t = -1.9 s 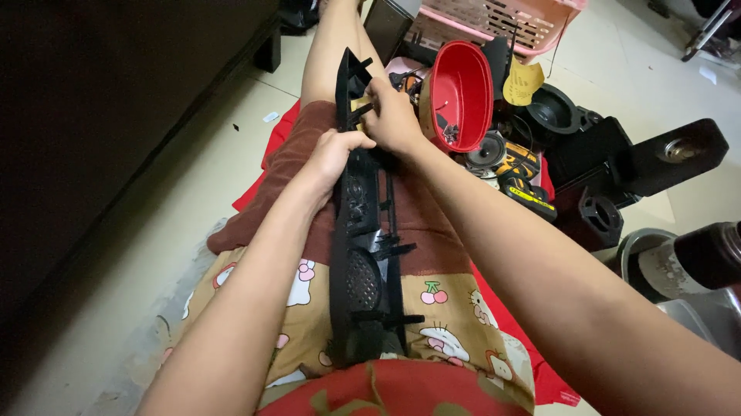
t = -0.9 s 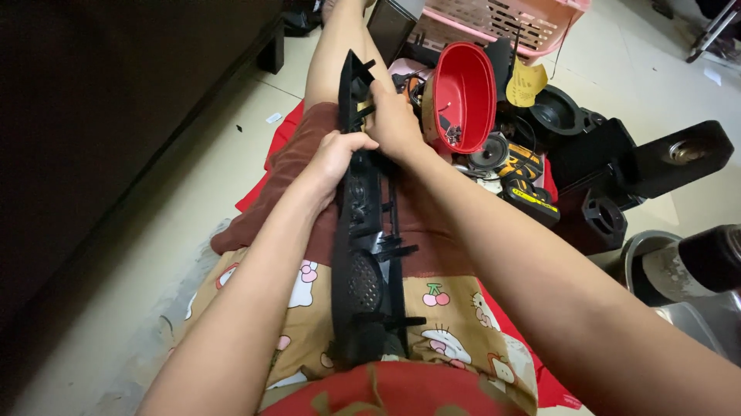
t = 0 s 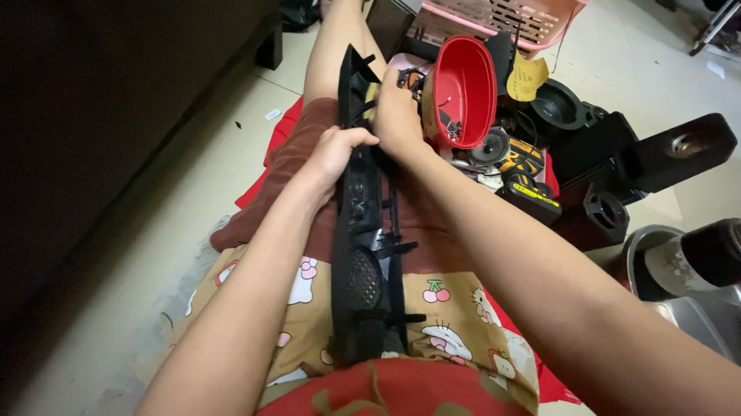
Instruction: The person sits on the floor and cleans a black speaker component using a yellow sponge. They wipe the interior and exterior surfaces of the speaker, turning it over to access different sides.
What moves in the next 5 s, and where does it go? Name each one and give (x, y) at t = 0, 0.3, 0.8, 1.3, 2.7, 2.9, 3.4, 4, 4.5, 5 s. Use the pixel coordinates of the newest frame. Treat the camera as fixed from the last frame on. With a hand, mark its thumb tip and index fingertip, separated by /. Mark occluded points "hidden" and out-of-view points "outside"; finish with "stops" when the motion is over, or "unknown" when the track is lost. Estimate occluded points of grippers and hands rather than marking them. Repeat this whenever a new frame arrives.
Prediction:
small yellow sponge: (372, 97) (370, 100) (367, 95) (369, 67) (386, 77) (381, 76) (380, 79) (372, 79) stops
right hand: (385, 107)/(390, 85) (378, 106)/(378, 79) (375, 96)/(382, 76) (375, 60)/(386, 61) (393, 80)/(399, 76) (389, 77)/(392, 72) (389, 78)/(393, 74) (377, 77)/(382, 78) (385, 82)/(390, 77) (376, 79)/(382, 76)

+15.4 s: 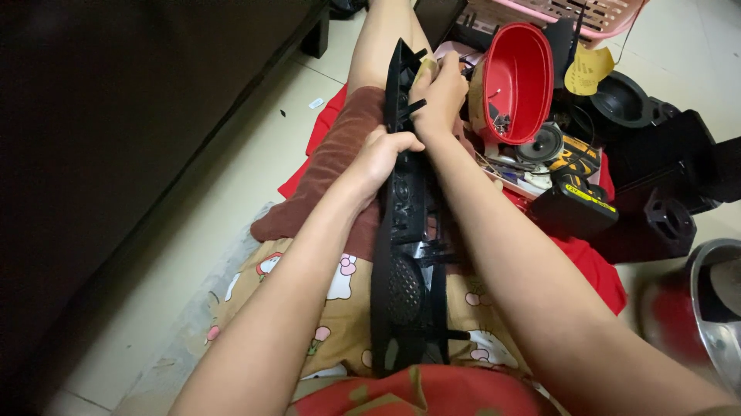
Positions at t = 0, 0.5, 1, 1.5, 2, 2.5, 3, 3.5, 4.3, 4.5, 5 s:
black plastic speaker panel: (408, 205) (408, 206) (406, 208) (405, 210) (390, 209) (395, 198) (403, 201) (437, 91) (432, 192) (438, 193) (431, 189)
small yellow sponge: (427, 68) (428, 73) (425, 76) (427, 74) (431, 144) (407, 152) (422, 163) (526, 168) (460, 94) (336, 106) (372, 126)
left hand: (413, 141)/(414, 139) (412, 142)/(414, 139) (412, 145)/(413, 141) (409, 146)/(412, 144) (401, 158)/(397, 154) (399, 136)/(412, 147) (406, 122)/(424, 126) (506, 104)/outside (449, 225)/(454, 191) (477, 285)/(458, 277) (328, 164)/(263, 156)
right hand: (430, 72)/(436, 66) (434, 73)/(437, 71) (428, 74)/(434, 74) (430, 71)/(434, 76) (430, 140)/(442, 144) (403, 151)/(415, 154) (418, 162)/(427, 162) (537, 168)/(526, 161) (455, 82)/(469, 77) (329, 107)/(333, 91) (364, 121)/(372, 123)

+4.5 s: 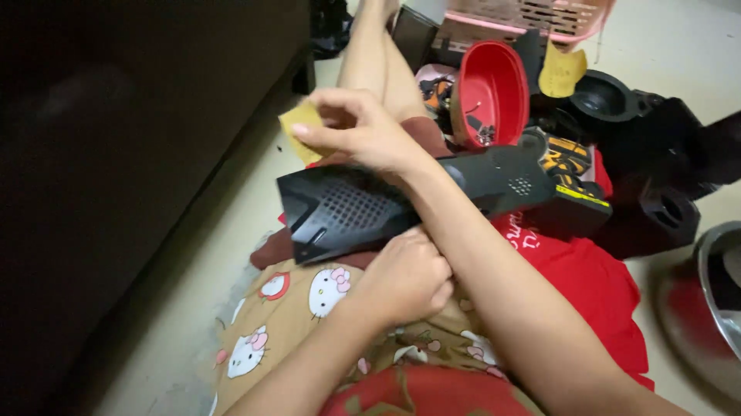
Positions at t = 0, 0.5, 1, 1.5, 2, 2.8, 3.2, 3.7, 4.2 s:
small yellow sponge: (303, 131) (341, 144) (337, 148) (324, 170) (328, 174) (337, 184) (332, 175) (337, 180) (329, 172)
left hand: (459, 283)/(442, 277) (302, 184)/(243, 184) (306, 180)/(298, 193) (289, 181)/(291, 190) (288, 181)/(290, 191) (290, 181)/(292, 192) stops
right hand: (296, 133)/(299, 118) (333, 140)/(341, 141) (331, 142)/(345, 158) (322, 169)/(348, 182) (325, 168)/(348, 183) (330, 178)/(354, 191) (329, 172)/(349, 183) (337, 172)/(352, 189) (329, 166)/(350, 181)

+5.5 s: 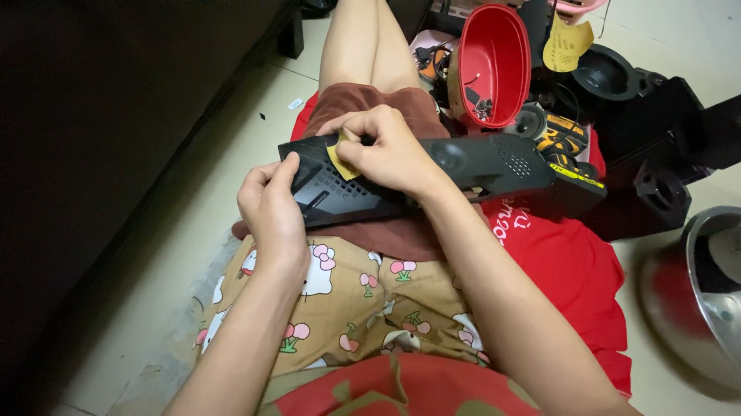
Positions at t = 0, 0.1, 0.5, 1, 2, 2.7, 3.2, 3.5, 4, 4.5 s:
black plastic speaker panel: (416, 177) (417, 177) (418, 177) (416, 178) (416, 176) (436, 172) (416, 175) (421, 177) stops
small yellow sponge: (344, 157) (344, 157) (346, 157) (339, 149) (364, 181) (291, 189) (386, 159) (377, 160) (374, 137) (313, 164)
right hand: (347, 152)/(360, 170) (348, 149)/(360, 168) (349, 148)/(361, 167) (345, 141)/(365, 160) (367, 169)/(393, 193) (290, 172)/(321, 199) (392, 138)/(397, 132) (393, 153)/(373, 161) (391, 146)/(380, 147) (330, 180)/(319, 185)

